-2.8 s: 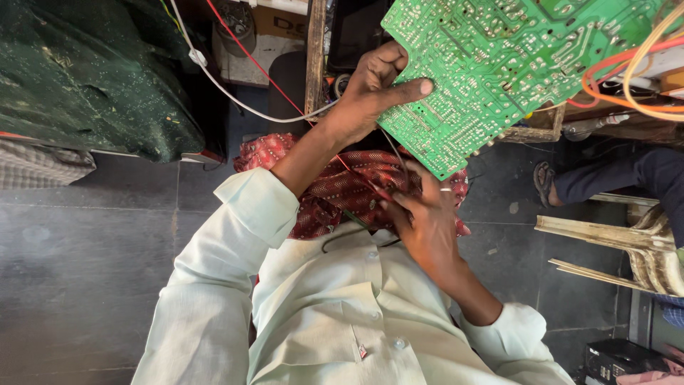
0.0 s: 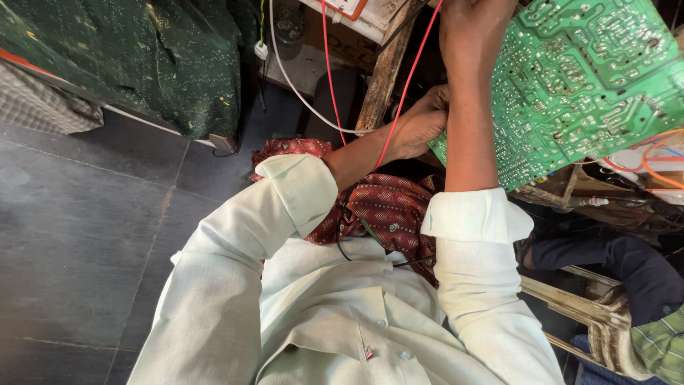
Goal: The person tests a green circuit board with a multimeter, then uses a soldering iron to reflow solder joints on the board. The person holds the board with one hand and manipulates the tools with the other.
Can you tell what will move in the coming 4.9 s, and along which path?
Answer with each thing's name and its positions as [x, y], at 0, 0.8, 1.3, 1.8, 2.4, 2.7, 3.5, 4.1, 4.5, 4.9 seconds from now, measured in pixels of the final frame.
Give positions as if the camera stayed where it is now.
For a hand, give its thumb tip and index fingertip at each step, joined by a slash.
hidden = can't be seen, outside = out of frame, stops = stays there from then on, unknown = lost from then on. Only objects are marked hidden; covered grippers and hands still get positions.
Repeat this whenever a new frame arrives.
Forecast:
green circuit board: [561, 91] [562, 90] [564, 87] [569, 98] [561, 113] stops
red multimeter probe: hidden hidden hidden [502, 19] [570, 200] [561, 182] [543, 170] [544, 171] [548, 171] [550, 175]
left hand: [471, 127]/[476, 115] [471, 127]/[474, 113] [472, 126]/[478, 111] [464, 134]/[477, 116] [484, 139]/[473, 123] [489, 138]/[488, 119] [488, 137]/[499, 108] [489, 138]/[487, 117] [490, 139]/[497, 112] [489, 139]/[494, 117]
right hand: outside outside outside [466, 5]/outside [556, 181]/[576, 173] [546, 164]/[567, 159] [528, 155]/[547, 146] [529, 156]/[548, 149] [531, 157]/[550, 151] [531, 160]/[550, 154]

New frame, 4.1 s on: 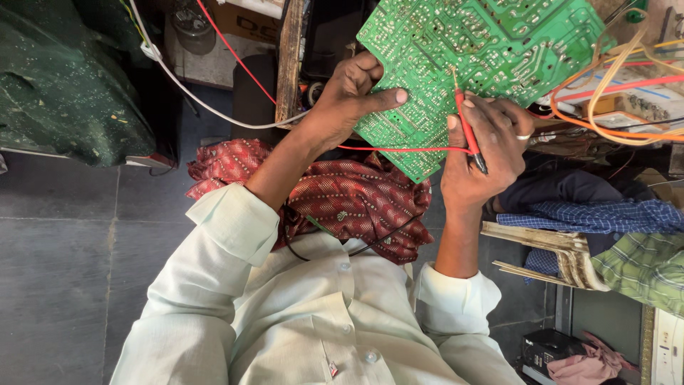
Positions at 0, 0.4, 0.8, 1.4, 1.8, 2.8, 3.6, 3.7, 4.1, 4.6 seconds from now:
red multimeter probe: [467, 126] [470, 126] [473, 130] [472, 131] [472, 129] [465, 130] [463, 113] [459, 112] [457, 115] [463, 125]
right hand: [448, 112]/[465, 101] [450, 114]/[468, 103] [450, 117]/[468, 107] [450, 120]/[467, 108] [451, 116]/[470, 104] [446, 117]/[463, 107] [449, 118]/[447, 111] [448, 125]/[441, 116] [444, 120]/[447, 112] [445, 118]/[455, 112]

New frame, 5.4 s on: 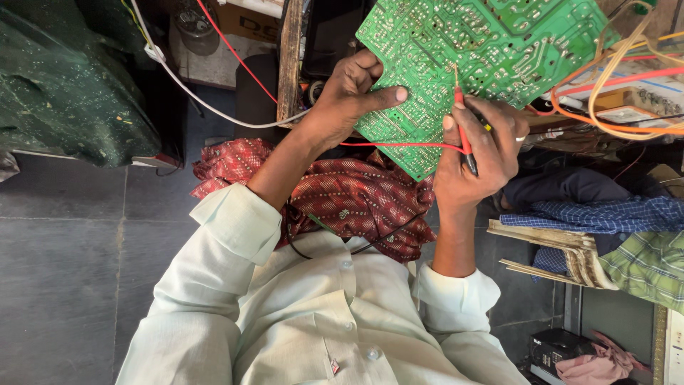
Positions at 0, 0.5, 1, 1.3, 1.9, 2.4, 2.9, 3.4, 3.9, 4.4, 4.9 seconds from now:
red multimeter probe: [463, 124] [463, 123] [462, 121] [453, 126] [455, 124] [458, 127] [469, 130] [469, 129] [480, 134] [468, 122] [465, 118]
left hand: [406, 99]/[410, 65] [406, 100]/[407, 70] [404, 100]/[405, 72] [407, 96]/[387, 86] [405, 99]/[397, 78] [408, 101]/[414, 63] [407, 102]/[408, 73] [404, 103]/[395, 83] [405, 103]/[404, 74] [405, 101]/[390, 85] [406, 101]/[389, 86]
right hand: [447, 113]/[455, 106] [446, 112]/[458, 104] [446, 109]/[458, 96] [437, 118]/[446, 107] [440, 113]/[447, 104] [445, 119]/[456, 111] [454, 118]/[466, 112] [453, 119]/[468, 110] [466, 120]/[480, 111] [456, 132]/[453, 119] [451, 123]/[455, 119]

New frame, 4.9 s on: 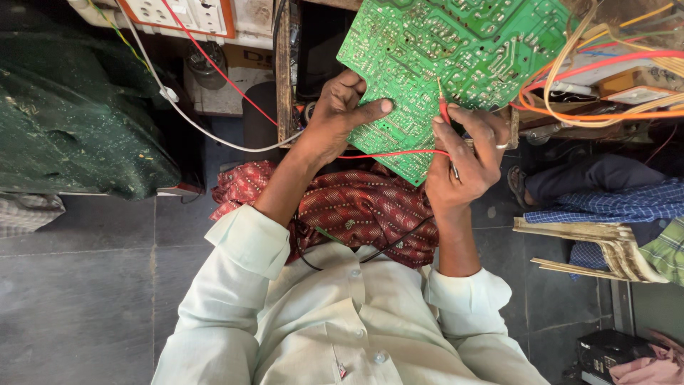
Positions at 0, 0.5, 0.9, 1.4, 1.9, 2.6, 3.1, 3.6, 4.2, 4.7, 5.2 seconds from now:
red multimeter probe: [446, 118] [447, 139] [440, 126] [438, 130] [436, 133] [461, 133] [469, 127] [442, 124] [440, 116] [440, 119] [434, 118]
left hand: [392, 109]/[373, 96] [391, 109]/[388, 82] [392, 109]/[390, 81] [387, 109]/[381, 89] [392, 108]/[390, 80] [389, 110]/[384, 84] [389, 108]/[387, 83] [389, 106]/[389, 77] [389, 105]/[389, 79] [356, 69]/[384, 66] [352, 64]/[384, 60]
right hand: [434, 124]/[436, 120] [425, 128]/[441, 122] [425, 127]/[427, 123] [426, 135]/[420, 131] [417, 128]/[428, 122] [436, 156]/[455, 133] [466, 137]/[473, 123] [440, 131]/[449, 123] [438, 125]/[442, 122] [435, 128]/[440, 125] [429, 128]/[433, 124]

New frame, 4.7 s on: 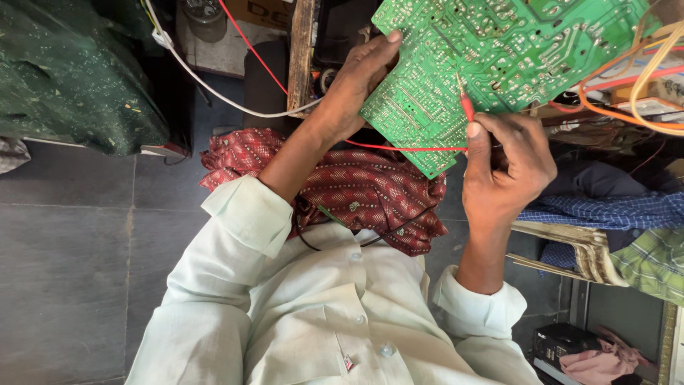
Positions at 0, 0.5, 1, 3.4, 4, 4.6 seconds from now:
green circuit board: [496, 47] [495, 47] [495, 50] [457, 34] [465, 38] [470, 53]
red multimeter probe: [469, 110] [463, 108] [429, 142] [388, 215] stops
left hand: [394, 42]/[420, 43] [390, 35]/[420, 36] [395, 51]/[419, 45] [413, 85]/[428, 63] [416, 87]/[434, 58] [411, 91]/[428, 56]
right hand: [473, 121]/[478, 118] [467, 120]/[473, 117] [443, 152]/[445, 142] unknown

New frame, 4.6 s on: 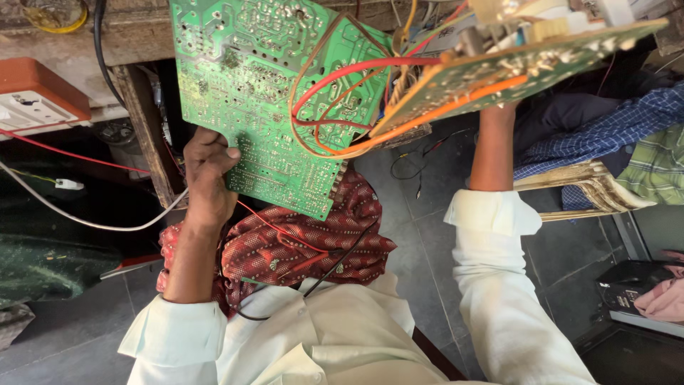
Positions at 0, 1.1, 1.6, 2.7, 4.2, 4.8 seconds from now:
green circuit board: [276, 96] [310, 93] [282, 98] [278, 111] [292, 110] [290, 112]
black-handled soldering iron: hidden hidden [436, 212] [302, 230] [316, 225] [316, 214]
left hand: [234, 157]/[238, 116] [235, 145]/[249, 113] [220, 149]/[232, 110] [226, 135]/[227, 146] [233, 133]/[250, 138] [232, 134]/[251, 138]

